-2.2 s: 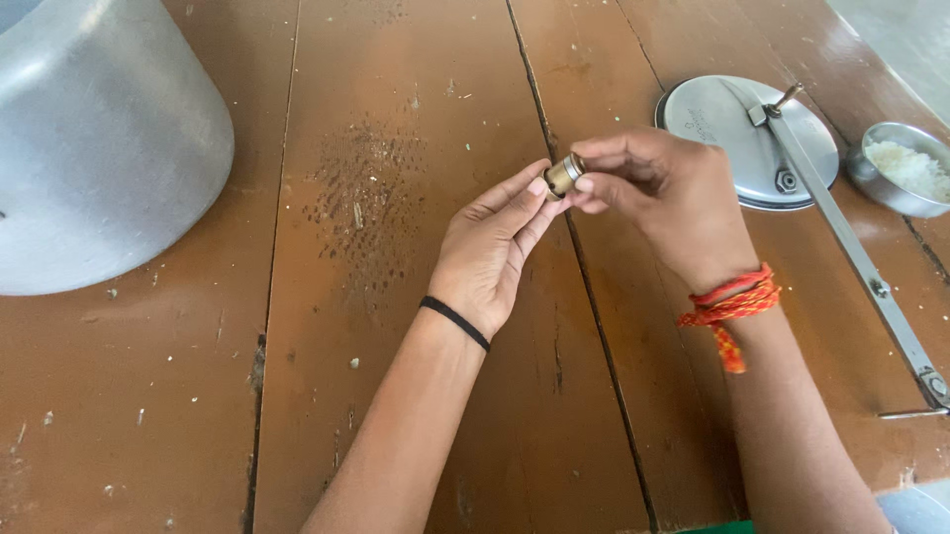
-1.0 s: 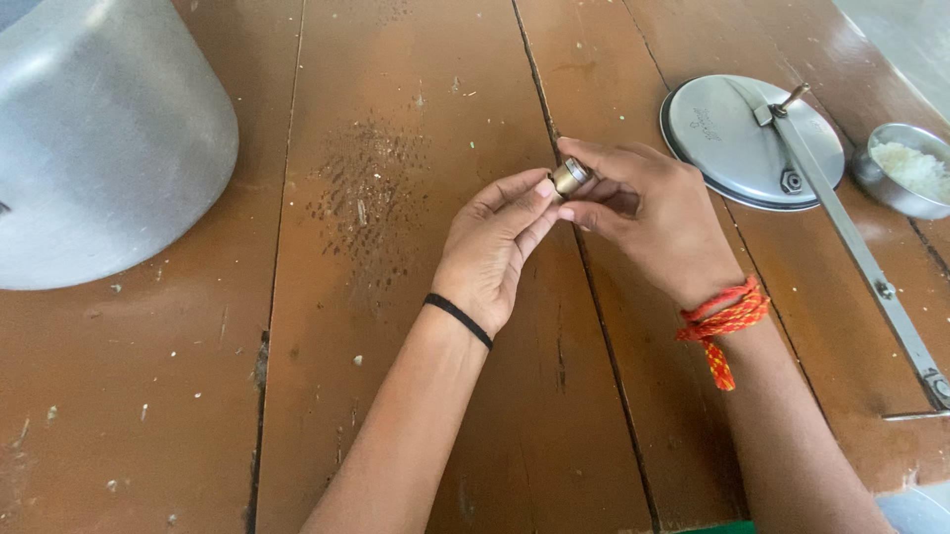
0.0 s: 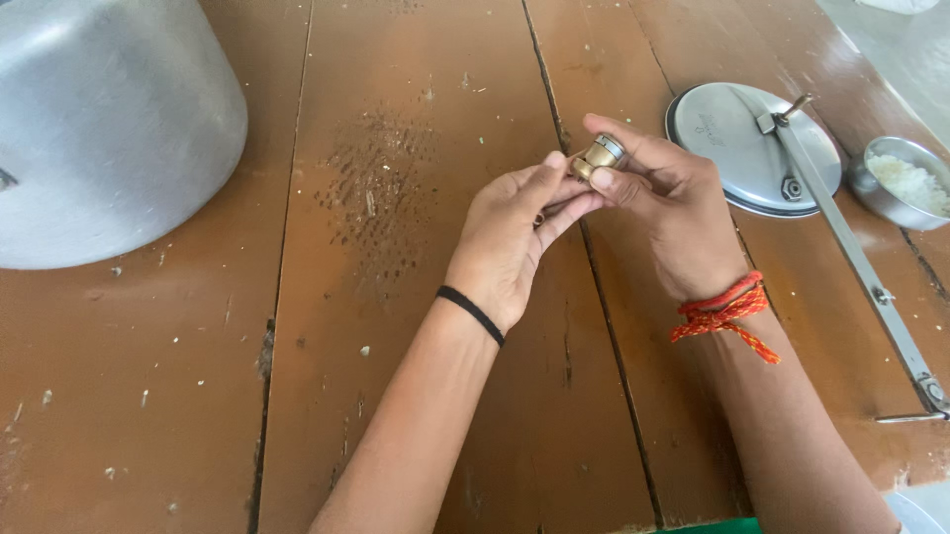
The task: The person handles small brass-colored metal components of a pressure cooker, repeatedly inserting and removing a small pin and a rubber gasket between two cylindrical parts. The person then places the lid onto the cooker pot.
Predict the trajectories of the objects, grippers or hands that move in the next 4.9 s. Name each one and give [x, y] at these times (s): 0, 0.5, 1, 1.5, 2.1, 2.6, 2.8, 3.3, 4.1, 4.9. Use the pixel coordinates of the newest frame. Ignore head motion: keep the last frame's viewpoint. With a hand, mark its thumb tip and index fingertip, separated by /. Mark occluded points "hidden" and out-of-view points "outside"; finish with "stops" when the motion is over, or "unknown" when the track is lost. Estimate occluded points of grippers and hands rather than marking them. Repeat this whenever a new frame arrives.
brass pressure weight body: [595, 159] [620, 145] [618, 146] [616, 142] [609, 142] [615, 141] [609, 140] [601, 144] [595, 144] [586, 159]
round metal weight cap: [610, 147] [638, 131] [637, 132] [637, 132] [630, 131] [630, 137] [623, 137] [620, 131] [613, 134] [604, 148]
small hollow brass pin: [539, 220] [551, 203] [563, 186] [577, 168] [579, 168] [569, 170] [560, 168] [572, 170] [571, 172] [566, 177]
left hand: [552, 160]/[578, 175] [523, 174]/[537, 180] [563, 178]/[571, 167] [569, 172]/[566, 163] [573, 172]/[572, 161] [560, 174]/[563, 169] [553, 172]/[556, 169] [563, 175]/[567, 170] [564, 175]/[565, 170] [571, 182]/[565, 178]
right hand: [600, 173]/[591, 121] [630, 157]/[618, 106] [629, 157]/[622, 105] [625, 158]/[624, 99] [613, 162]/[617, 98] [608, 173]/[628, 92] [604, 168]/[624, 89] [604, 161]/[608, 103] [594, 166]/[603, 100] [586, 171]/[587, 125]

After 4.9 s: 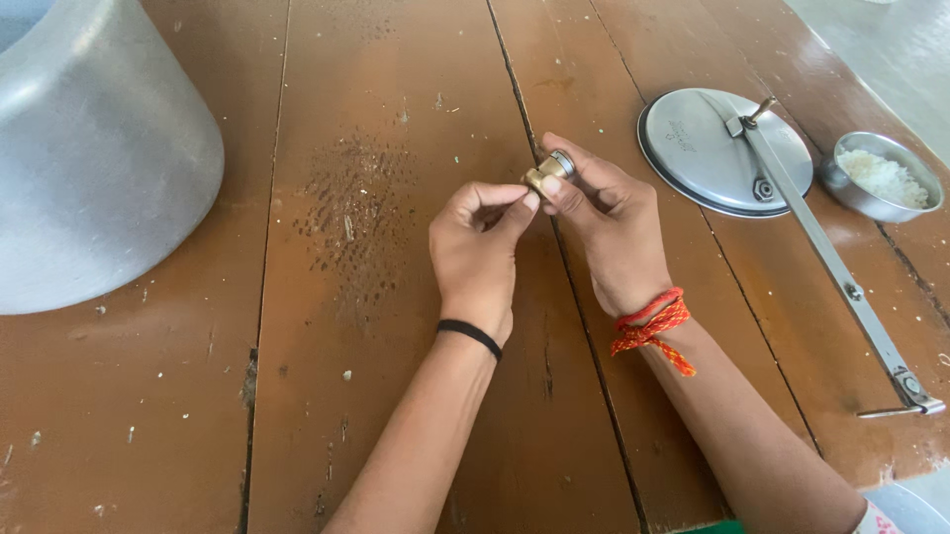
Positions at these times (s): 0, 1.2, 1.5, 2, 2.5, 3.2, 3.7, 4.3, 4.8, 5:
brass pressure weight body: [546, 174] [534, 163] [501, 147] [471, 141] [505, 135] [491, 142] [460, 128] [465, 131] [461, 146] [460, 153]
round metal weight cap: [563, 162] [531, 179] [504, 153] hidden hidden [456, 155] stops
small hollow brass pin: [530, 191] hidden hidden hidden hidden [399, 190] [396, 201] stops
left hand: [534, 197]/[527, 193] [516, 185]/[524, 152] [481, 192]/[476, 151] [418, 170]/[422, 151] [415, 214]/[396, 156] [407, 241]/[422, 220] [375, 165]/[376, 119] [463, 151]/[462, 135] [519, 126]/[525, 80] [568, 112]/[577, 64]
right hand: [546, 186]/[546, 140] [558, 170]/[526, 175] [497, 181]/[491, 139] [502, 161]/[468, 155] [521, 155]/[503, 150] [489, 180]/[484, 145] [459, 166]/[455, 123] [486, 161]/[474, 137] [786, 192]/[827, 130] [786, 229]/[800, 178]

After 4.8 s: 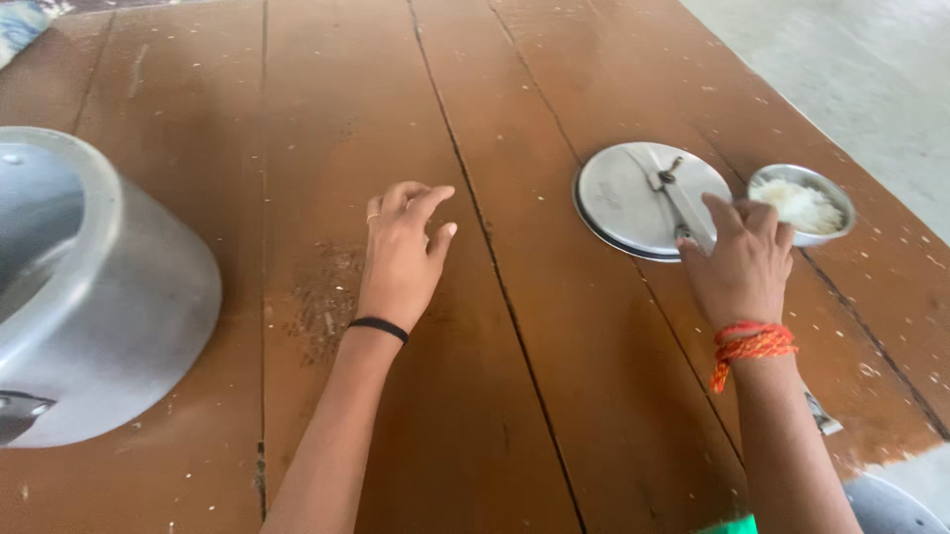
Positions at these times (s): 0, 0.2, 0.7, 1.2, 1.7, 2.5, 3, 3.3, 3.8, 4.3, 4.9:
pressure cooker lid with long handle: [653, 200] [654, 205] [585, 193] [145, 154] outside outside outside outside outside outside outside
aluminium pressure cooker pot: [82, 285] [82, 285] [82, 285] [82, 285] [82, 285] [66, 261] [18, 304] [20, 295] [36, 297] [41, 276] [54, 272]
left hand: [450, 230]/[448, 194] [483, 222]/[483, 186] [420, 229]/[415, 191] outside outside outside outside outside/[47, 376] outside/[72, 374] outside/[56, 400] outside/[1, 423]
right hand: [686, 246]/[708, 196] [696, 272]/[704, 226] [648, 267]/[648, 219] [333, 254]/[284, 181] outside [98, 271]/[37, 236] outside outside outside outside outside

